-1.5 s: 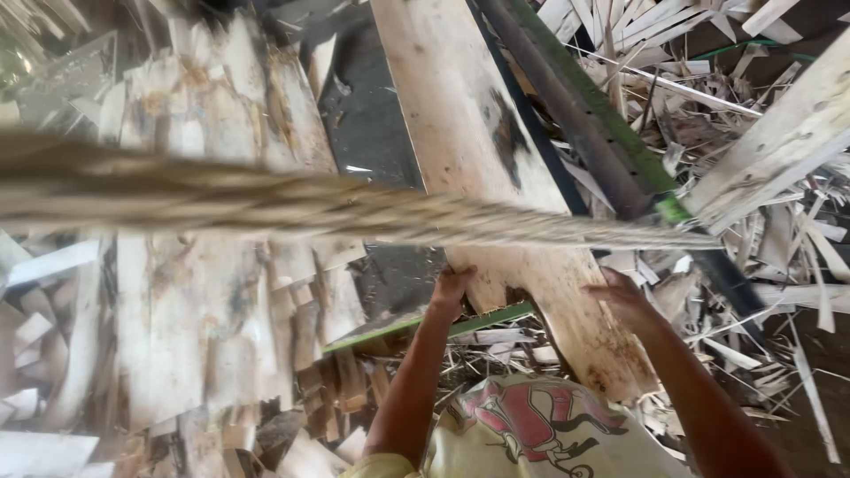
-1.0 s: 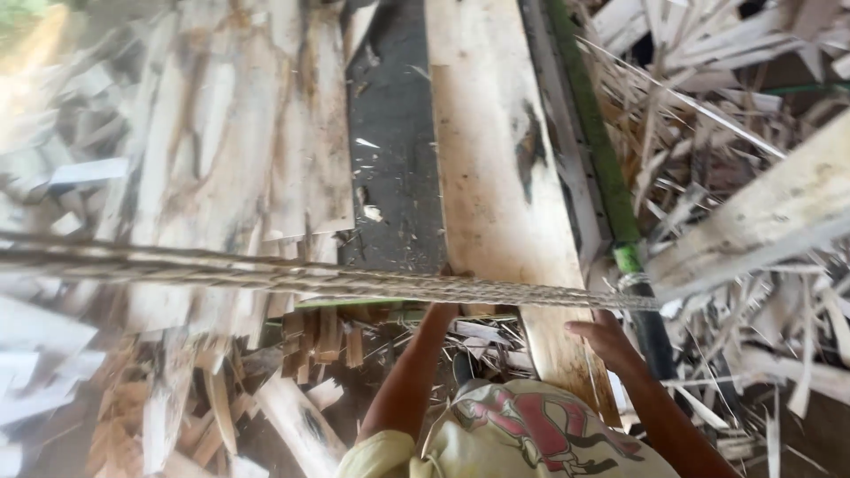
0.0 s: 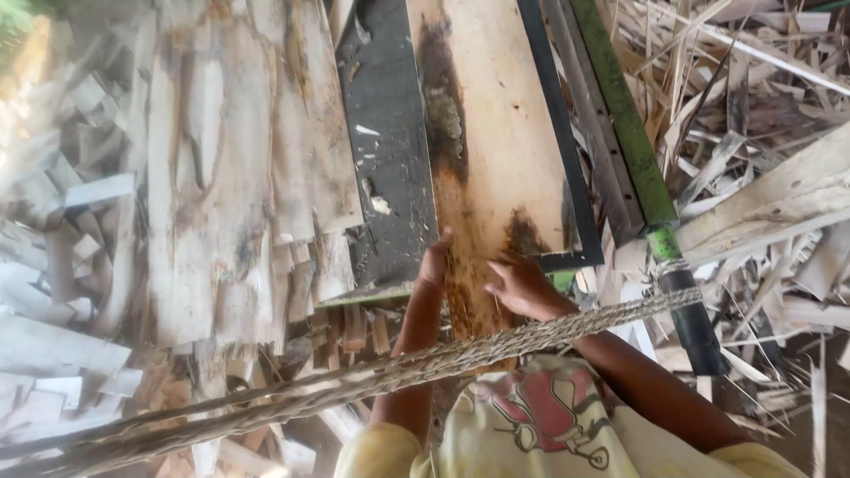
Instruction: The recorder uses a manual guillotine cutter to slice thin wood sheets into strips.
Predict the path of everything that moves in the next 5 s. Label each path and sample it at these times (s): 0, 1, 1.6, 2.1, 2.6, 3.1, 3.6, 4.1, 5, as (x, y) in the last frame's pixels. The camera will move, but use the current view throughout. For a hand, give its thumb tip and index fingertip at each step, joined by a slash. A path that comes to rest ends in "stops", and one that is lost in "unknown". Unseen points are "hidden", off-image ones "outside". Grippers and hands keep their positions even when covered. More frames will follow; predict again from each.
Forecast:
thin wood sheet with dark bark patch and notched end: (494, 139) (486, 143) (471, 139) (499, 108) (503, 124) (479, 112) (505, 137) (506, 174) (508, 183)
left hand: (434, 225)/(461, 218) (450, 259)/(439, 233) (449, 274)/(435, 253) (526, 216)/(516, 195) (486, 221)/(489, 217) (487, 172)/(459, 146) (466, 200)/(464, 190) (471, 202)/(476, 204) (473, 215)/(473, 212)
right hand: (483, 284)/(484, 261) (553, 234)/(561, 229) (526, 230)/(535, 215) (508, 165)/(511, 129) (534, 253)/(546, 228) (534, 281)/(528, 238) (552, 240)/(564, 219) (557, 281)/(550, 272) (551, 271)/(556, 257)

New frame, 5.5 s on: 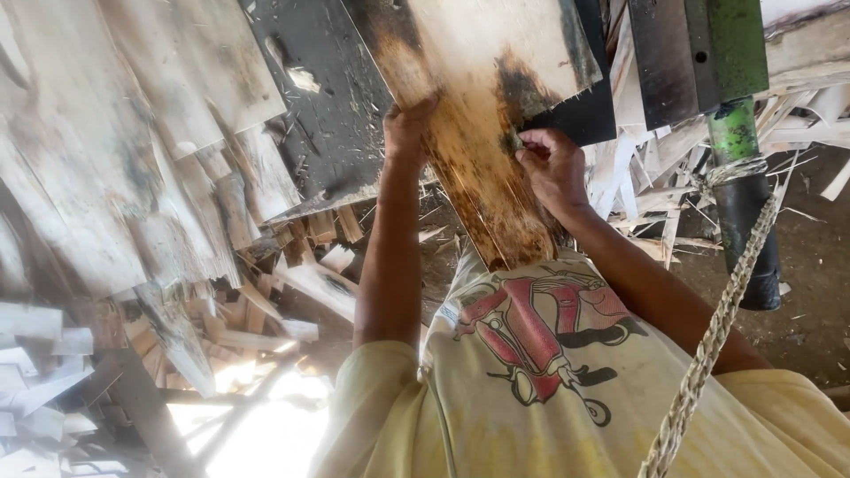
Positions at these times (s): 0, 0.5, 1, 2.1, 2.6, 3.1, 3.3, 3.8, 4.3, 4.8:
thin wood sheet with dark bark patch and notched end: (471, 73) (467, 77) (466, 75) (483, 9) outside outside outside (272, 110) (266, 104) (271, 167)
green guillotine blade arm with black handle: (717, 73) (717, 73) (717, 73) (717, 73) (717, 73) (717, 73) (717, 73) (717, 73) (632, 36) (616, 34)
left hand: (430, 96)/(429, 88) (426, 101)/(425, 98) (424, 95)/(416, 95) (410, 16)/(410, 23) outside outside (291, 25)/(301, 33) (355, 151)/(347, 123) (354, 116)/(358, 111) (355, 184)/(358, 186)
right hand: (519, 149)/(523, 140) (520, 171)/(525, 160) (545, 205)/(552, 202) (567, 235)/(564, 229) (572, 243)/(567, 235) (594, 199)/(588, 197) (727, 111)/(681, 116) (725, 221)/(720, 156) (650, 232)/(703, 164) (718, 196)/(667, 172)

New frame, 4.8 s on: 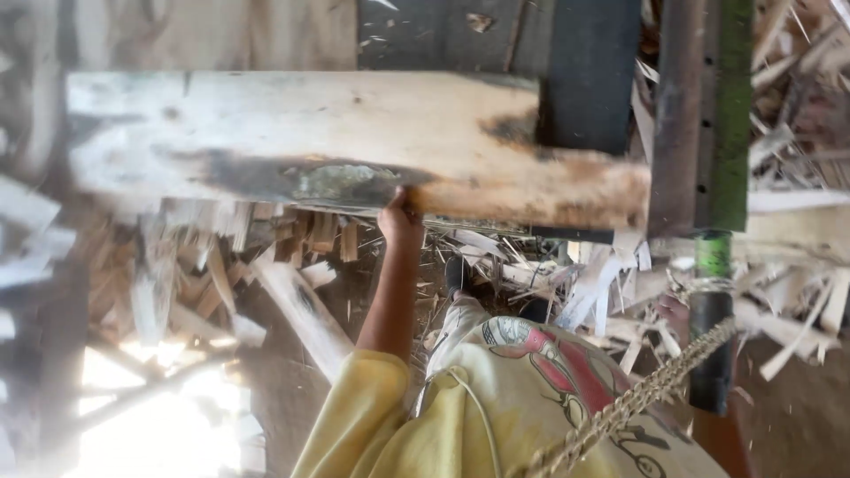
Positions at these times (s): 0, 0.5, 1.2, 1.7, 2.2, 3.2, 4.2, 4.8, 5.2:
thin wood sheet with dark bark patch and notched end: (339, 143) (326, 177) (357, 157) (361, 161) (381, 151) (393, 191) (364, 194) (240, 303) outside
left hand: (400, 192)/(403, 194) (384, 218)/(388, 218) (408, 215)/(394, 217) (395, 224)/(390, 218) (383, 198)/(390, 198) (310, 236)/(306, 230) (357, 238)/(348, 231) (168, 371)/(154, 369) outside
right hand: (716, 311)/(675, 283) (559, 255)/(554, 220) (383, 221)/(384, 179) (400, 219)/(402, 183) (404, 220)/(399, 178) (621, 261)/(632, 251) (538, 288)/(546, 255) (425, 308)/(419, 297) outside

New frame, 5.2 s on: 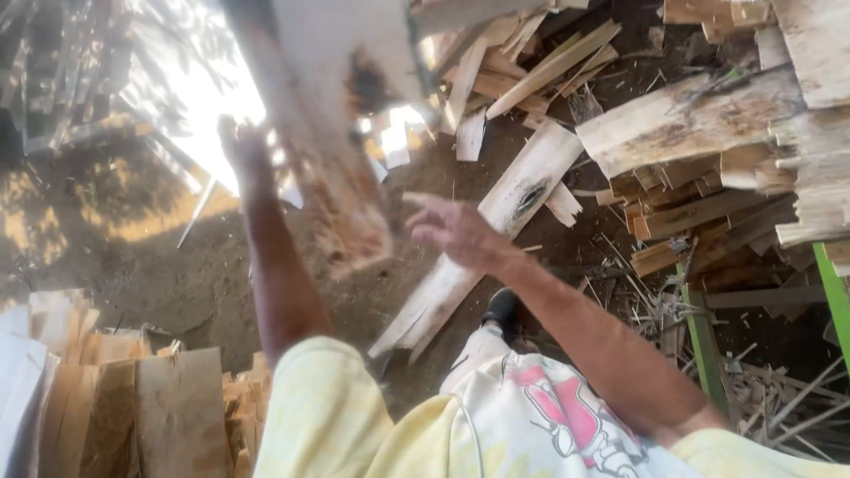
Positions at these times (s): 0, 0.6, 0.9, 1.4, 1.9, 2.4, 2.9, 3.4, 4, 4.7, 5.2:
left hand: (265, 116)/(235, 113) (503, 255)/(502, 248) (633, 204)/(644, 184) (788, 123)/(821, 63) (716, 27)/outside outside (736, 98)/(729, 118) (742, 220)/(731, 229) (838, 319)/(827, 317) (733, 304)/(738, 304) (753, 344)/(769, 334)
right hand: (414, 229)/(407, 195) (737, 272)/(729, 251) (728, 302)/(733, 290) (783, 270)/(788, 264) (772, 156)/(785, 156) (791, 102)/(783, 110) (849, 154)/(813, 168) (811, 315)/(835, 344) outside (713, 385)/(701, 390) outside

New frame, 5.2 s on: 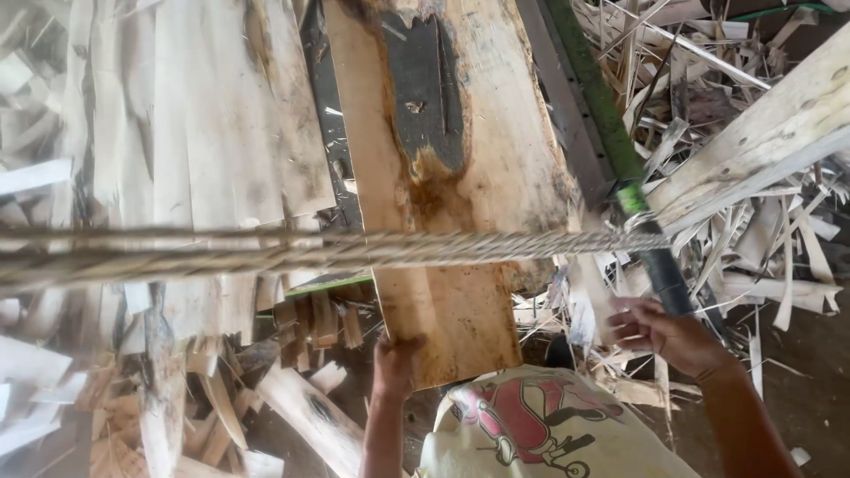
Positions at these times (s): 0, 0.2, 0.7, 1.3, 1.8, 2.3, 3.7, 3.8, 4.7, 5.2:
wide thin wood sheet with oblong hole: (445, 179) (464, 166) (469, 137) (468, 152) (471, 147) (466, 144) (471, 152) (469, 145) (475, 147) (427, 133)
green guillotine blade arm with black handle: (598, 119) (613, 133) (609, 126) (602, 129) (592, 130) (580, 138) (598, 126) (596, 124) (600, 117) (626, 122)
left hand: (423, 340)/(419, 325) (437, 316)/(431, 306) (437, 251)/(430, 241) (436, 236)/(423, 222) (436, 231)/(426, 211) (434, 204)/(428, 191) (420, 252)/(421, 249) (415, 258)/(416, 255) (420, 245)/(424, 247) (387, 239)/(391, 244)
right hand: (633, 308)/(613, 303) (674, 261)/(646, 254) (659, 273)/(660, 250) (657, 275)/(664, 239) (653, 276)/(652, 244) (644, 276)/(645, 245) (658, 261)/(647, 252) (655, 257)/(648, 246) (672, 266)/(643, 260) (466, 268)/(472, 238)

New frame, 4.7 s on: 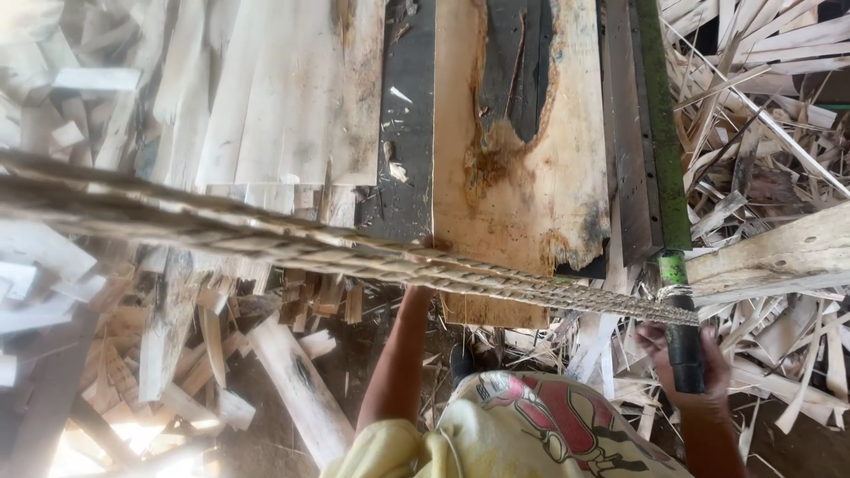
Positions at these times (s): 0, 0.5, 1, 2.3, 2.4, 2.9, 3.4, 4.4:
wide thin wood sheet with oblong hole: (518, 157) (471, 132) (487, 152) (498, 158) (497, 153) (499, 147) (489, 160) (496, 140)
green guillotine blade arm with black handle: (657, 166) (683, 179) (683, 179) (643, 171) (645, 165) (649, 173) (628, 179) (607, 186)
left hand: (437, 239)/(440, 241) (405, 228)/(408, 234) (556, 242)/(537, 242) (474, 296)/(467, 278) (479, 292)/(473, 275) (494, 265)/(494, 256) (486, 275)/(484, 264) (495, 263)/(491, 253)
right hand: (683, 332)/(655, 316) (476, 275)/(489, 245) (522, 276)/(500, 283) (702, 305)/(679, 296) (671, 326)/(674, 292) (666, 348)/(677, 303) (643, 346)/(655, 313) (599, 338)/(608, 326)

